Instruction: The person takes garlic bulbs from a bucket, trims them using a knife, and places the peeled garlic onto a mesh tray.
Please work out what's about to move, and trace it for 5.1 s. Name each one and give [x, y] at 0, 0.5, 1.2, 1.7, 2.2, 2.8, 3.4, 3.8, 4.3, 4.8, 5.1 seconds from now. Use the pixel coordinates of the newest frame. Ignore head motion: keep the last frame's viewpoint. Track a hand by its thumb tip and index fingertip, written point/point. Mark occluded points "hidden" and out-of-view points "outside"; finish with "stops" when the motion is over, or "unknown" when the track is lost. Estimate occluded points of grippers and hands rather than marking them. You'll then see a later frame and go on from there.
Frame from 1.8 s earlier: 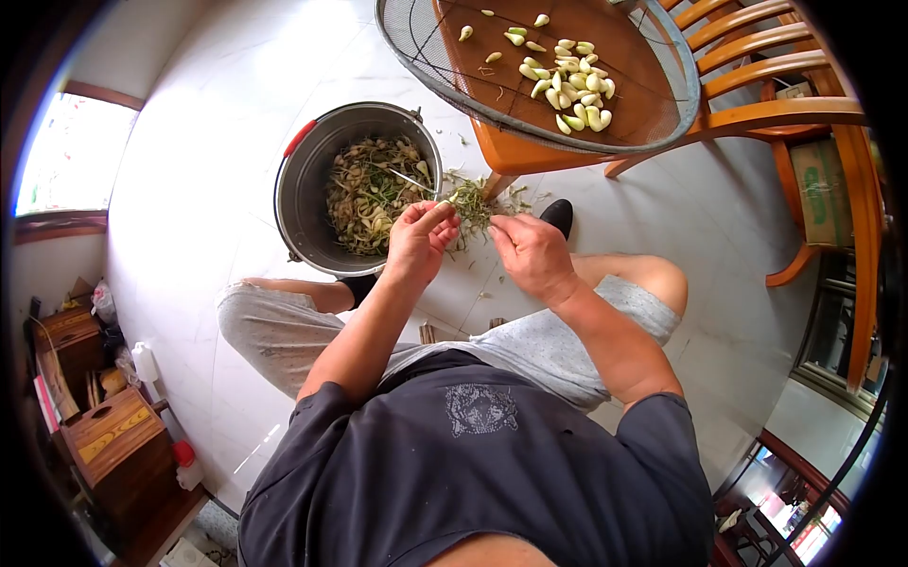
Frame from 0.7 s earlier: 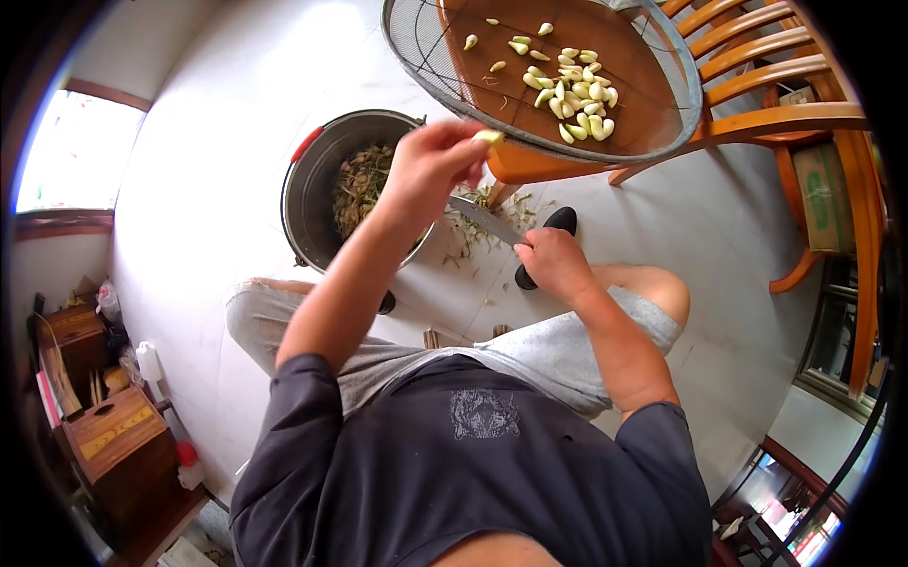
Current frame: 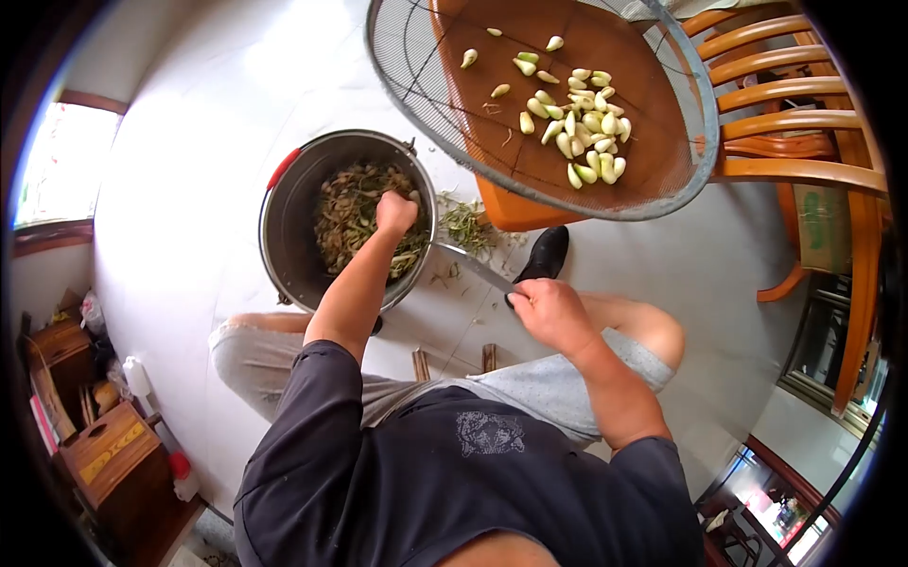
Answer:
kitchen knife: [482, 271] [484, 275] [424, 280] [440, 307] [485, 269] [480, 261] [457, 270] [460, 270] [493, 281] [491, 288] [484, 292]
small garlic bulb: hidden [405, 190] [421, 260] [433, 266] [446, 272] [423, 247] [438, 252] [442, 256] [442, 216] [554, 138] [554, 138]
left hand: [414, 199]/[403, 205] [413, 191]/[403, 187] [421, 279]/[425, 270] [436, 289]/[441, 281] [435, 299]/[440, 292] [425, 269]/[419, 254] [438, 270]/[427, 265] [441, 272]/[434, 267] [421, 226]/[451, 237] [376, 142]/[383, 155] [395, 190]/[391, 184]
right hand: [515, 297]/[524, 302] [513, 296]/[521, 302] [481, 305]/[477, 291] [491, 318]/[489, 303] [520, 295]/[523, 294] [512, 293]/[519, 297] [500, 302]/[497, 293] [501, 304]/[501, 295] [521, 305]/[529, 306] [520, 311]/[527, 312] [511, 311]/[522, 315]

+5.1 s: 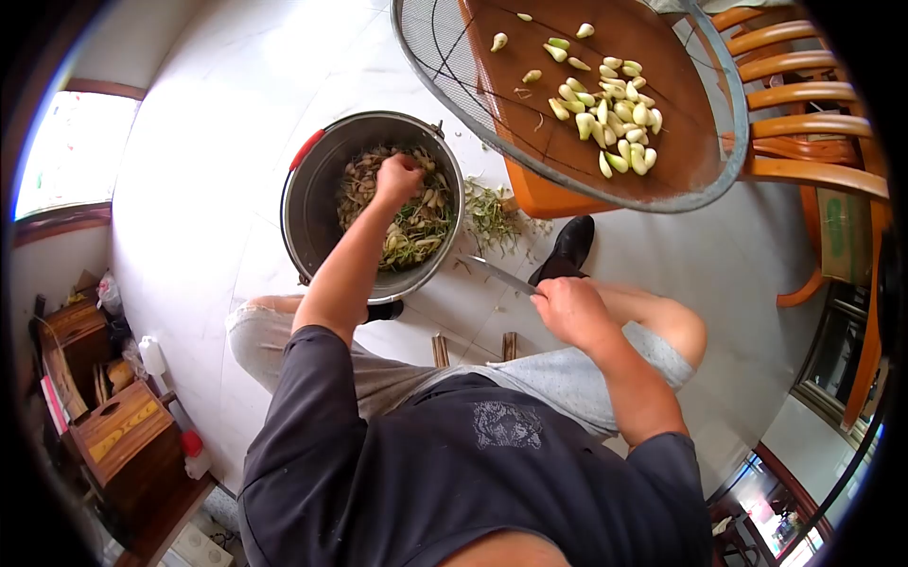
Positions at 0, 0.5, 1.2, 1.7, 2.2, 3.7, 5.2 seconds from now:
kitchen knife: [509, 279] [502, 274] [461, 274] [477, 280] [474, 280] [515, 248] [507, 275]
small garlic bulb: hidden [397, 163] [435, 266] [462, 254] [457, 252] [467, 252] [568, 155]
left hand: [421, 173]/[416, 167] [411, 157]/[404, 161] [456, 266]/[461, 260] [476, 273]/[478, 259] [477, 270]/[477, 255] [468, 262]/[473, 243] [556, 129]/[545, 111]
right hand: [536, 299]/[547, 304] [531, 295]/[543, 300] [511, 299]/[509, 285] [526, 300]/[524, 285] [523, 300]/[522, 285] [546, 278]/[552, 283] [536, 295]/[543, 299]

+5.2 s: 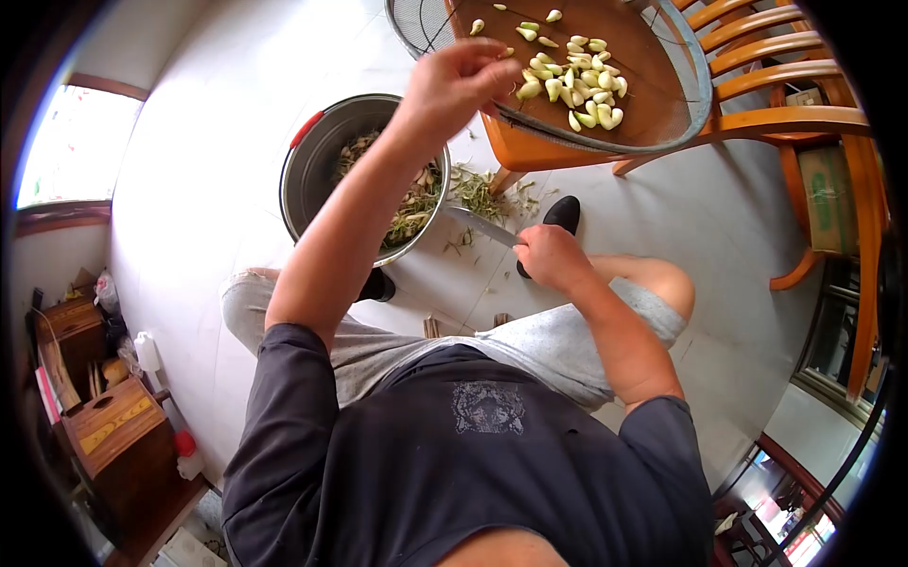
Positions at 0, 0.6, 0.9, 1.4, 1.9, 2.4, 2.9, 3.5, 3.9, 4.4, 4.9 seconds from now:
kitchen knife: [491, 230] [485, 240] [483, 243] [484, 235] [472, 215] [450, 198] [459, 206] [448, 208] [437, 226] [496, 214] [488, 198]
small garlic bulb: hidden hidden hidden hidden [370, 164] [400, 199] [408, 242] [422, 224] [441, 228] [446, 226] [439, 210]
left hand: [513, 67]/[508, 61] [409, 163]/[402, 163] [413, 162]/[406, 163] [414, 156]/[405, 156] [373, 170]/[365, 165] [390, 204]/[391, 198] [399, 241]/[404, 234] [410, 231]/[416, 228] [428, 232]/[432, 231] [438, 231]/[448, 222] [440, 216]/[439, 208]
right hand: [519, 248]/[527, 253] [512, 256]/[522, 260] [510, 257]/[516, 260] [509, 253]/[517, 257] [502, 236]/[512, 241] [485, 224]/[489, 224] [487, 228]/[494, 221] [487, 237]/[482, 222] [492, 241]/[483, 226] [527, 234]/[535, 240] [518, 227]/[527, 230]

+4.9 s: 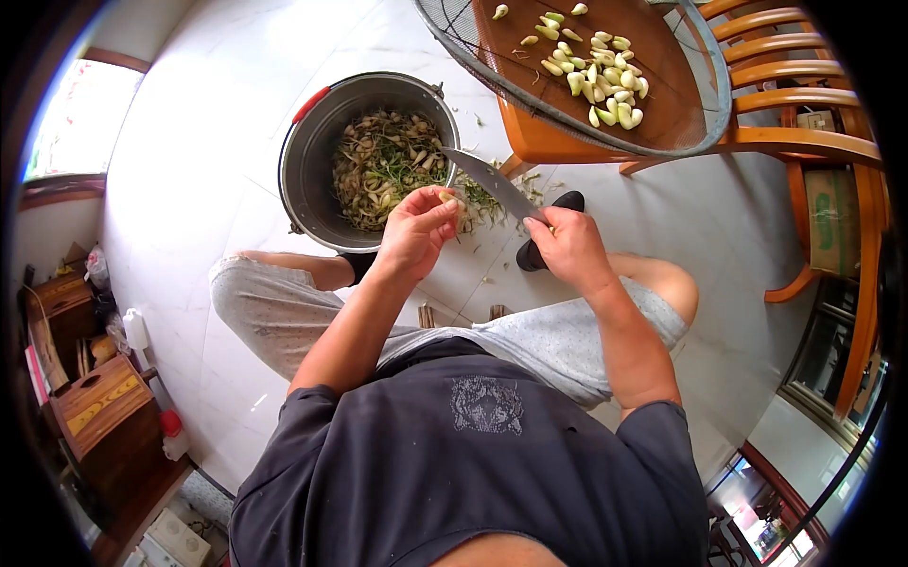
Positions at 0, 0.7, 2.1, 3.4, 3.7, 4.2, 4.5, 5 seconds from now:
kitchen knife: [501, 189] [469, 193] [512, 191] [500, 213] [497, 197] [500, 184] [473, 178] [472, 206]
small garlic bulb: [447, 197] [459, 199] [461, 209] [552, 80] stops
small garlic bulb: hidden hidden hidden hidden hidden [394, 140] [408, 159] [427, 173]
left hand: [450, 203]/[449, 195] [451, 199]/[446, 198] [456, 215]/[445, 209] [390, 93]/[396, 99] [418, 155]/[415, 154] [399, 141]/[399, 138] [408, 165]/[410, 158] [464, 201]/[469, 197]
right hand: [530, 220]/[538, 224] [513, 228]/[510, 217] [545, 228]/[546, 232] [533, 239]/[537, 244] [529, 227]/[528, 225] [532, 220]/[530, 215] [516, 217]/[511, 203] [523, 229]/[523, 214]

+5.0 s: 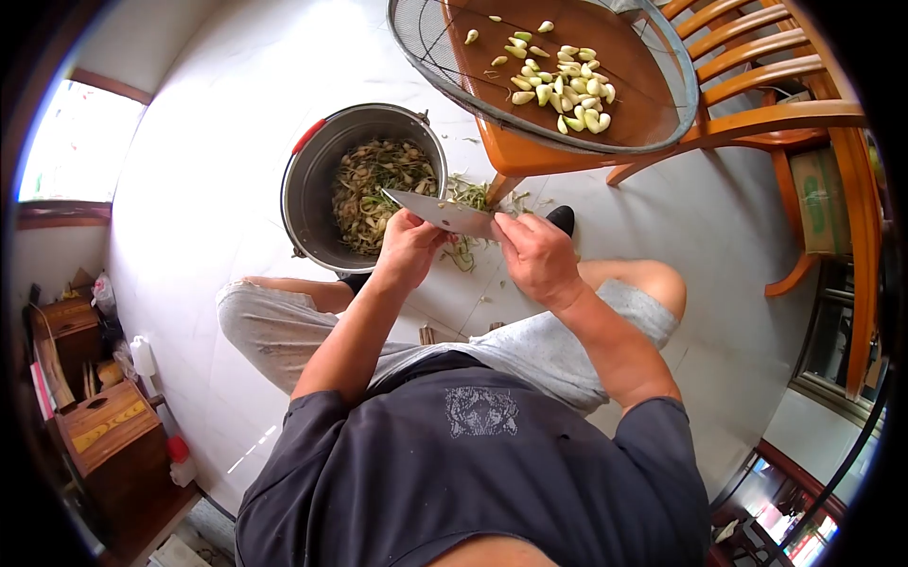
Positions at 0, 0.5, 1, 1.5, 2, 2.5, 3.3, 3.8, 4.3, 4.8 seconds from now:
kitchen knife: [454, 217] [458, 223] [501, 207] [491, 194] [474, 207] [501, 224] [485, 220] [477, 222] [457, 194] [455, 221]
small garlic bulb: [413, 190] [432, 203] [452, 217] [434, 205] [451, 210] [445, 190] hidden hidden hidden hidden
small garlic bulb: hidden hidden hidden hidden hidden hidden hidden [378, 187] [405, 190] [421, 201]
left hand: [447, 213]/[451, 209] [451, 221]/[455, 212] [446, 217]/[457, 213] [439, 206]/[434, 197] [453, 215]/[446, 204] [447, 197]/[445, 185] [368, 197]/[360, 203] [381, 186]/[370, 191] [409, 196]/[403, 196] [450, 227]/[451, 226]
right hand: [502, 234]/[501, 220] [509, 234]/[509, 218] [532, 233]/[534, 239] [518, 227]/[517, 223] [508, 235]/[504, 227] [533, 252]/[536, 255] [522, 245]/[525, 247] [514, 242]/[514, 241] [498, 228]/[494, 216] [505, 236]/[503, 226]

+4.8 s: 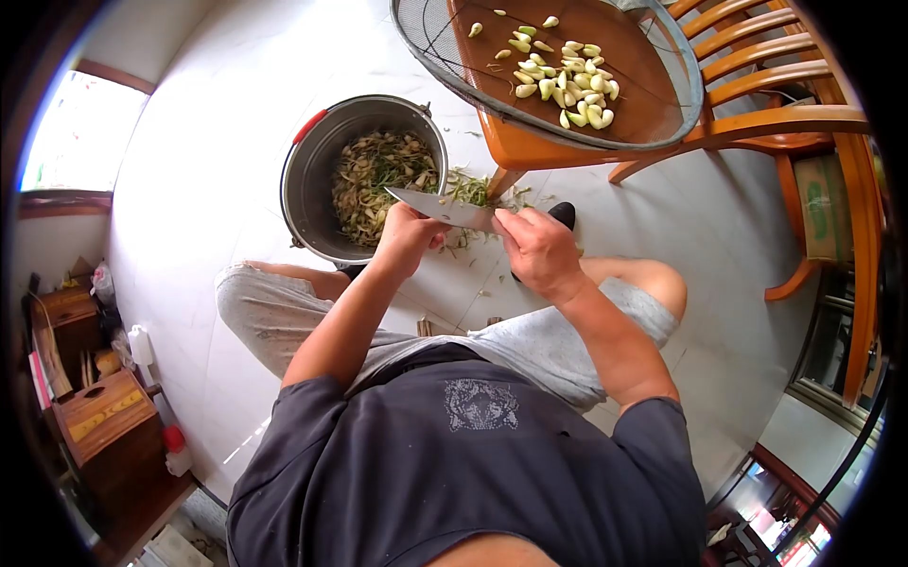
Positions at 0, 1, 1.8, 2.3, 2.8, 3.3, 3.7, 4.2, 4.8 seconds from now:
kitchen knife: [454, 213] [487, 189] [482, 177] [450, 198] [449, 215] [501, 196] [487, 210] [487, 200] [472, 199]
small garlic bulb: [420, 193] [453, 218] [445, 206] [453, 214] [452, 207] [451, 199] [519, 88] hidden hidden
left hand: [449, 219]/[450, 218] [460, 223]/[460, 214] [436, 201]/[437, 199] [448, 203]/[452, 206] [454, 215]/[459, 209] [442, 198]/[448, 198] [506, 79]/[512, 86] [372, 208]/[366, 213] [377, 210]/[369, 211]
right hand: [504, 229]/[503, 219] [516, 225]/[517, 227] [505, 215]/[506, 211] [490, 228]/[487, 210] [488, 227]/[485, 208] [528, 224]/[532, 231] [515, 235]/[524, 240] [516, 227]/[520, 232] [503, 225]/[508, 228]

